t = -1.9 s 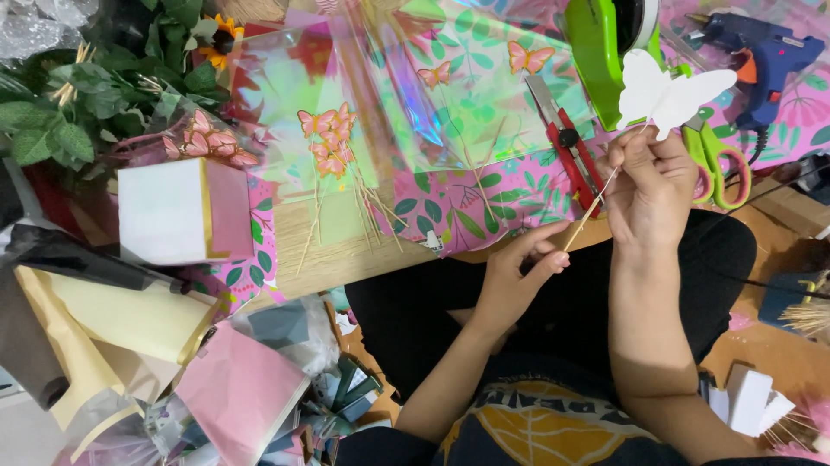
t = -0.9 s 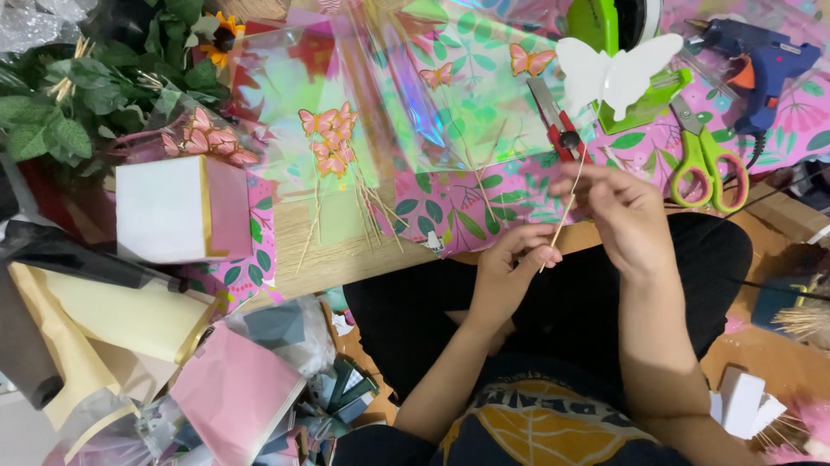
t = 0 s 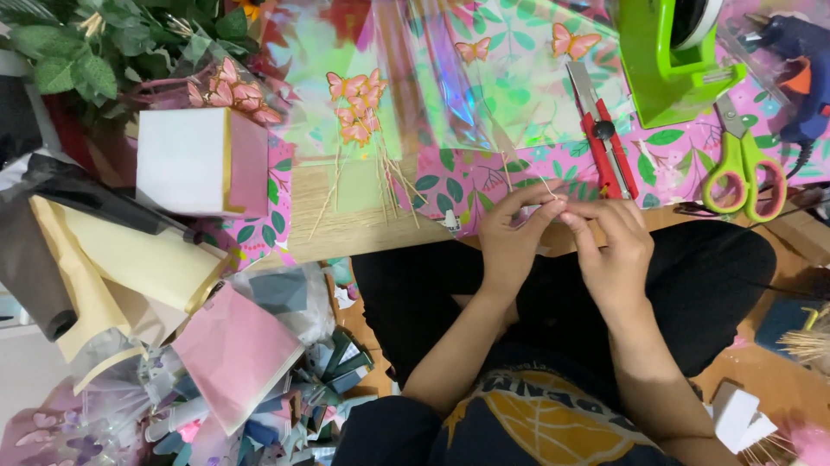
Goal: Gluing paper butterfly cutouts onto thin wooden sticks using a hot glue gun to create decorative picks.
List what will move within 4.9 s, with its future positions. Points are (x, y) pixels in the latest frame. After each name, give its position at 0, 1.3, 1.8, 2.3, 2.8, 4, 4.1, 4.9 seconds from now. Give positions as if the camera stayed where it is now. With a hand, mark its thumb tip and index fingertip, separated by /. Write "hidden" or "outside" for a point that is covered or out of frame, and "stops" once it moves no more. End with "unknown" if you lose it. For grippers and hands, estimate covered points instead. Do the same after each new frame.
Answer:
large paper butterfly pick: hidden (531, 116) (562, 97) (508, 111) (567, 77) (470, 26) stops
small paper butterfly pick: (472, 52) (472, 52) (472, 52) (472, 52) (472, 52) (472, 52) (472, 52) (450, 39)
left hand: (568, 206)/(560, 186) (575, 212)/(569, 181) (578, 208)/(571, 180) (552, 198)/(557, 202) (569, 220)/(574, 209) (493, 128)/(485, 115) (499, 125)/(475, 126) (457, 127)/(449, 135)
right hand: (566, 211)/(566, 208) (570, 233)/(569, 226) (570, 227)/(572, 217) (557, 239)/(557, 229) (568, 231)/(572, 224) (598, 194)/(598, 196) (568, 196)/(574, 206) (514, 150)/(529, 155)

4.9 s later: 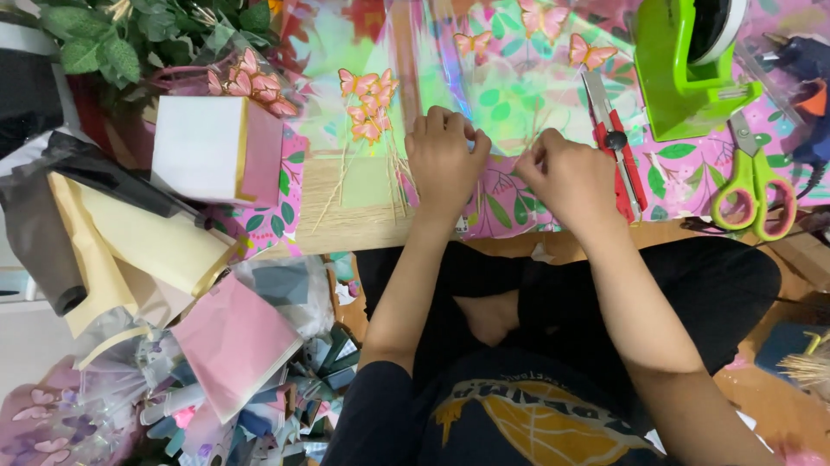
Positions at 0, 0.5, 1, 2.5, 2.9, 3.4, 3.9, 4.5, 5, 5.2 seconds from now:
small paper butterfly pick: (473, 44) (470, 20) (387, 75) (472, 87) (449, 78) (381, 106) (606, 87) (690, 92) (551, 24) (548, 17)
iridescent cellophane sheet: (499, 80) (499, 80) (479, 76) hidden hidden hidden hidden hidden hidden hidden
left hand: (474, 131)/(466, 139) (475, 129)/(465, 134) (420, 191)/(417, 191) (471, 201)/(467, 200) (480, 205)/(473, 196) (466, 199)/(471, 204) (558, 211)/(545, 207) (615, 219)/(600, 207) (494, 165)/(495, 152) (498, 172)/(501, 154)
right hand: (530, 157)/(544, 163) (550, 122)/(563, 108) (529, 137)/(529, 119) (535, 150)/(551, 151) (525, 150)/(542, 153) (475, 162)/(502, 172) (537, 246)/(539, 247) (583, 258)/(585, 260) (570, 167)/(583, 172) (556, 152)/(577, 164)

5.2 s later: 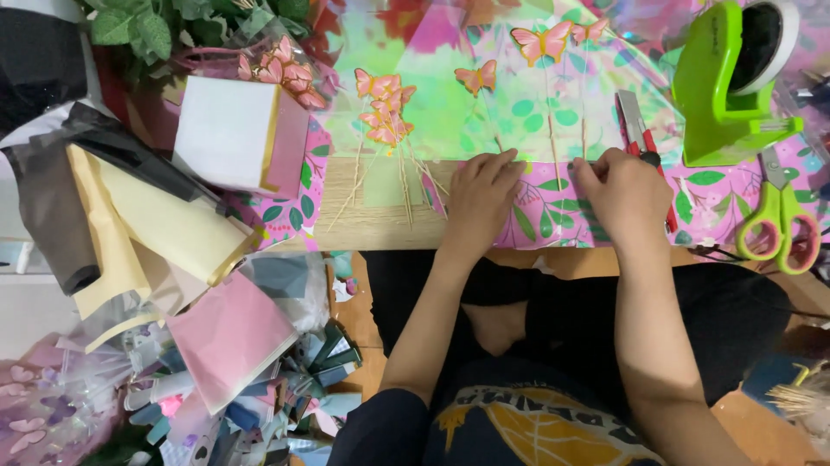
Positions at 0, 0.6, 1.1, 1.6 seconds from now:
small paper butterfly pick: (476, 79) (472, 97) (657, 173) (673, 182)
left hand: (521, 183)/(526, 165) (470, 180)/(462, 154) (629, 196)/(628, 174) (632, 183)/(644, 180)
right hand: (580, 168)/(599, 181) (542, 204)/(543, 203) (642, 303)/(639, 298) (639, 298)/(633, 293)

